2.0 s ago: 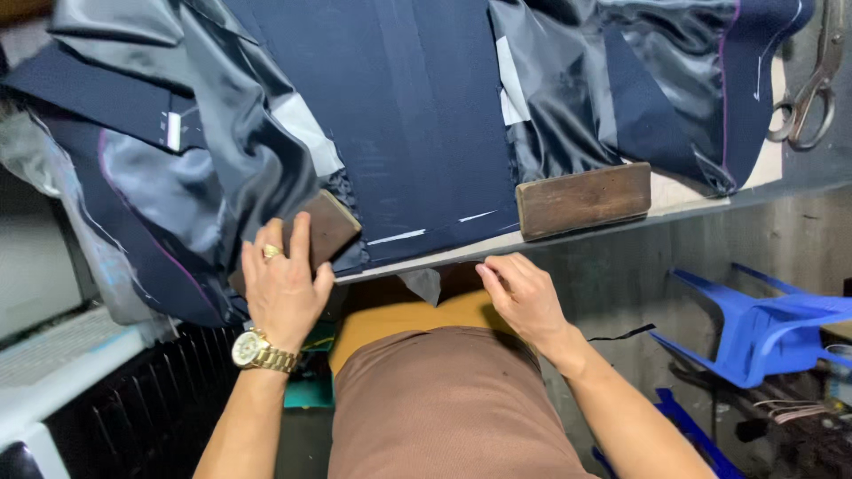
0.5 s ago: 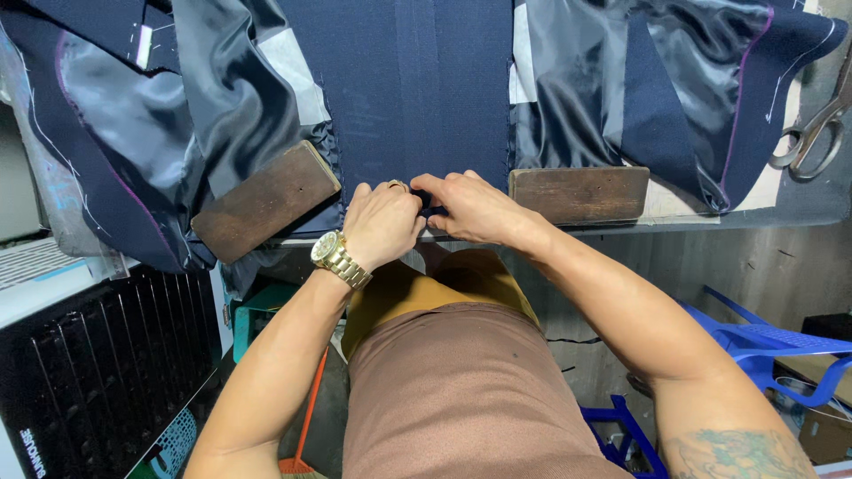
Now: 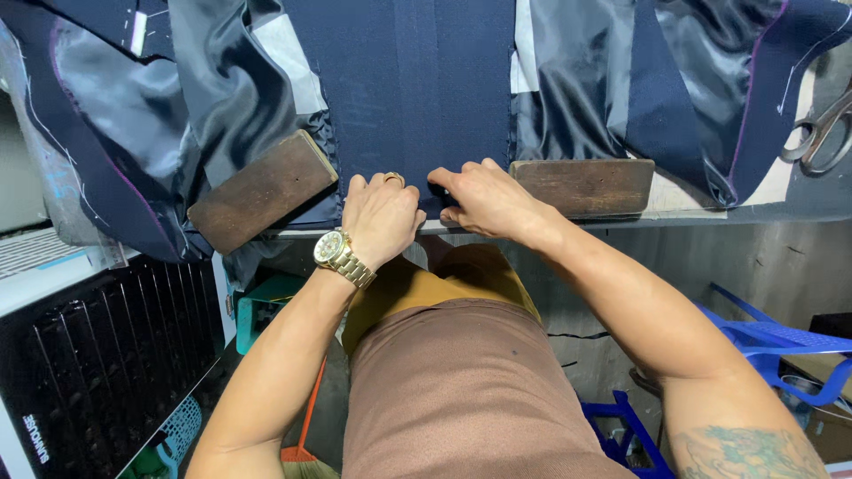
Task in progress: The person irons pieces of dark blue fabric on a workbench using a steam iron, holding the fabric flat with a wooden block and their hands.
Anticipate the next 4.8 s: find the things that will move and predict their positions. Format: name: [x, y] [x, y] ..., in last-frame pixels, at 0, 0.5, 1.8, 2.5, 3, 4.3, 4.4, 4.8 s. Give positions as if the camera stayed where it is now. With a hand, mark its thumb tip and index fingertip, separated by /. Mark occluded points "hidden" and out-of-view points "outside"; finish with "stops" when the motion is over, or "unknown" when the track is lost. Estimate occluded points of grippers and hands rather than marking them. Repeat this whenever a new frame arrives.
left hand: [417, 212]/[406, 209] [416, 208]/[407, 203] [411, 213]/[427, 208] [414, 230]/[434, 204] [421, 234]/[435, 207] [411, 240]/[429, 212] [409, 244]/[428, 216] [404, 251]/[423, 219]
right hand: [444, 213]/[437, 186] [437, 212]/[424, 177] [430, 254]/[438, 244] [425, 246]/[435, 231] outside unknown

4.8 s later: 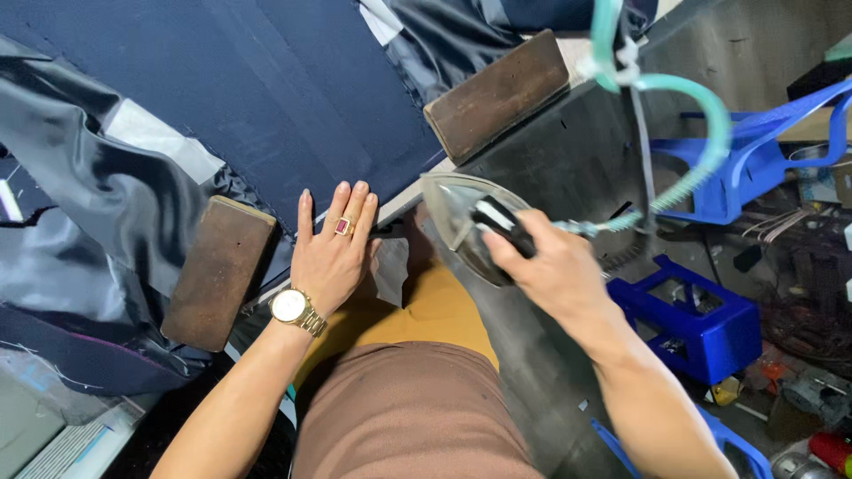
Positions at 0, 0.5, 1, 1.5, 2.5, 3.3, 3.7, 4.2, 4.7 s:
steam iron with black handle and teal hose: [485, 226] [441, 218] [422, 226] [403, 240] [398, 247] [395, 267] [475, 260] [479, 250] [481, 214]
left hand: [377, 237]/[374, 196] [364, 248]/[355, 205] [340, 275]/[321, 227] [319, 279]/[308, 241] [279, 297]/[292, 269] [263, 294]/[267, 274] [313, 231]/[299, 222] [344, 181]/[324, 178] [321, 211]/[339, 194]
right hand: [492, 242]/[508, 228] [431, 234]/[464, 229] [404, 253]/[443, 243] [383, 271]/[423, 257] [384, 277]/[423, 265] [381, 306]/[418, 288] [467, 287]/[492, 277] [478, 288]/[496, 265] [510, 244]/[491, 232]

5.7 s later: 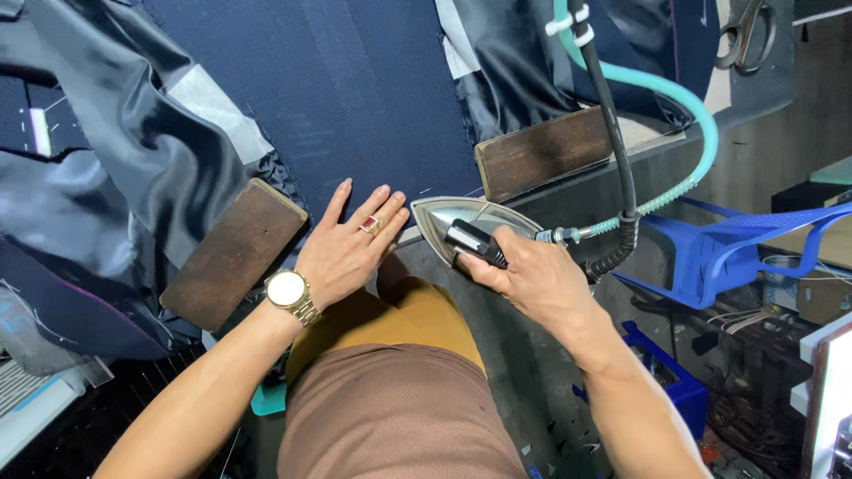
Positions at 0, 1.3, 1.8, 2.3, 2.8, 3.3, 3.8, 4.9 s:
steam iron with black handle and teal hose: [475, 236] [476, 301] [406, 297] [400, 289] [406, 277] [453, 283] [548, 268] [498, 246]
left hand: [392, 240]/[409, 210] [402, 203]/[386, 187] [405, 177]/[394, 173] [400, 166]/[395, 165] [407, 155]/[406, 157] [380, 142]/[387, 142] [296, 247]/[306, 226] [411, 241]/[403, 202]
right hand: [464, 258]/[501, 257] [465, 333]/[489, 322] [419, 326]/[391, 316] [393, 333]/[391, 300] [388, 306]/[409, 296] [433, 310]/[459, 313] [559, 302]/[557, 289] [503, 277]/[520, 268]

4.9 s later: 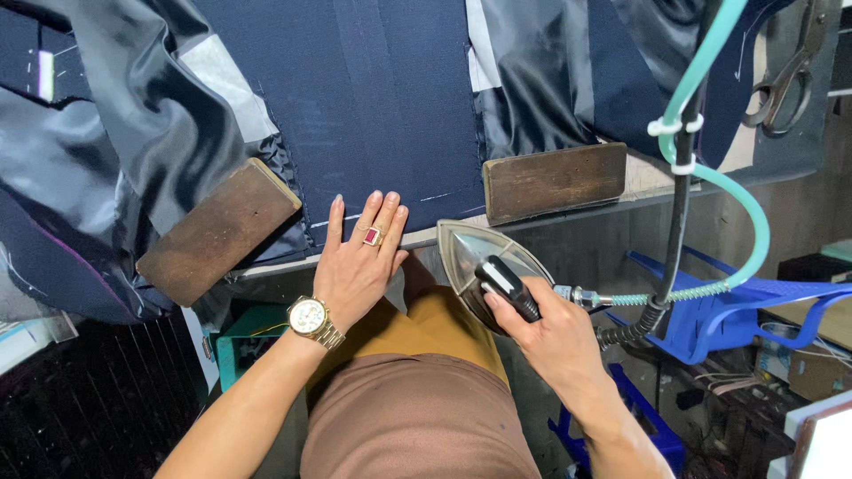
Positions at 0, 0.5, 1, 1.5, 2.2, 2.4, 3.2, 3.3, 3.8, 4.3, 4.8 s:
steam iron with black handle and teal hose: [494, 270] [474, 249] [462, 257] [449, 269] [481, 309] [461, 284] [420, 266] [414, 266] [419, 290] [426, 258] [400, 266]
left hand: [406, 249]/[406, 208] [404, 247]/[410, 209] [361, 233]/[364, 202] [342, 181]/[342, 179] [351, 219]/[362, 212] [339, 226]/[358, 214] [331, 200]/[342, 191] [325, 198]/[335, 187] [323, 222]/[329, 214] [318, 245]/[335, 233] [304, 215]/[319, 201]
right hand: [494, 302]/[512, 296] [467, 279]/[492, 279] [445, 298]/[485, 295] [423, 314]/[465, 305] [476, 339]/[498, 338] [452, 314]/[480, 311] [390, 300]/[440, 298] [381, 305]/[432, 300] [392, 327]/[440, 319] [402, 294]/[451, 290] [365, 312]/[417, 298]

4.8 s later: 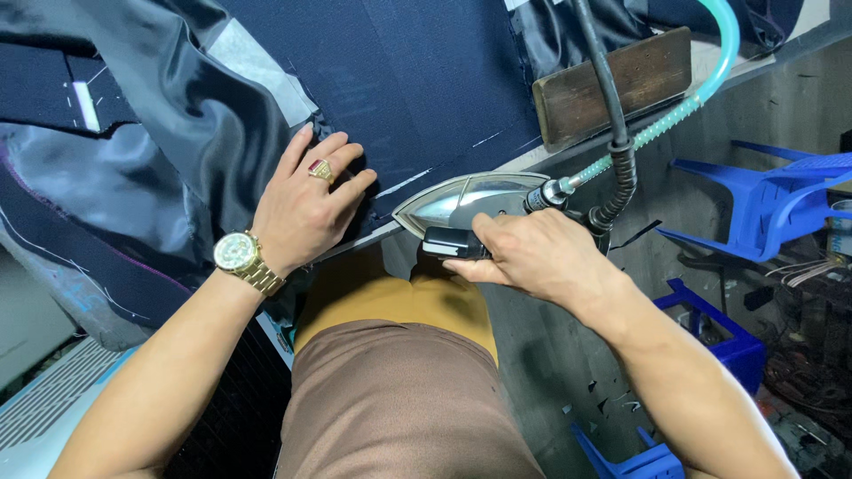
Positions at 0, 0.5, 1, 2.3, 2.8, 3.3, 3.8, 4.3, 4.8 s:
steam iron with black handle and teal hose: [473, 218] [493, 251] [463, 241] [560, 217] [585, 221] [500, 217] [454, 164] [452, 161] [444, 153]
left hand: [362, 191]/[373, 174] [388, 200]/[376, 184] [368, 113]/[373, 108] [450, 187]/[459, 155] [370, 232]/[377, 210] [306, 225]/[304, 211] [282, 215]/[282, 204] stops
right hand: [450, 271]/[495, 247] [480, 301]/[518, 280] [447, 283]/[486, 267] [557, 252]/[557, 237] [576, 260]/[608, 240] [504, 277]/[513, 228] [457, 222]/[487, 182] [458, 222]/[488, 180] [449, 215]/[481, 169]

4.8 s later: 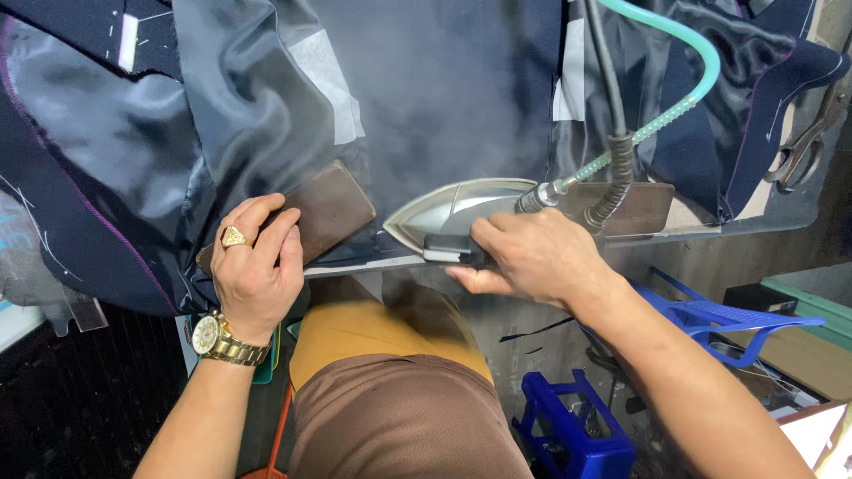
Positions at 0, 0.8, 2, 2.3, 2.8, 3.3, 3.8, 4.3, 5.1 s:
steam iron with black handle and teal hose: [466, 224] [462, 246] [465, 240] [465, 242] [463, 240] [463, 240] [464, 241] [468, 228] [466, 236]
right hand: [454, 280]/[492, 248] [446, 316]/[488, 277] [449, 307]/[484, 271] [447, 310]/[484, 275] [446, 304]/[486, 275] [448, 306]/[490, 275] [446, 305]/[492, 275] [448, 284]/[500, 261] [446, 297]/[490, 271]

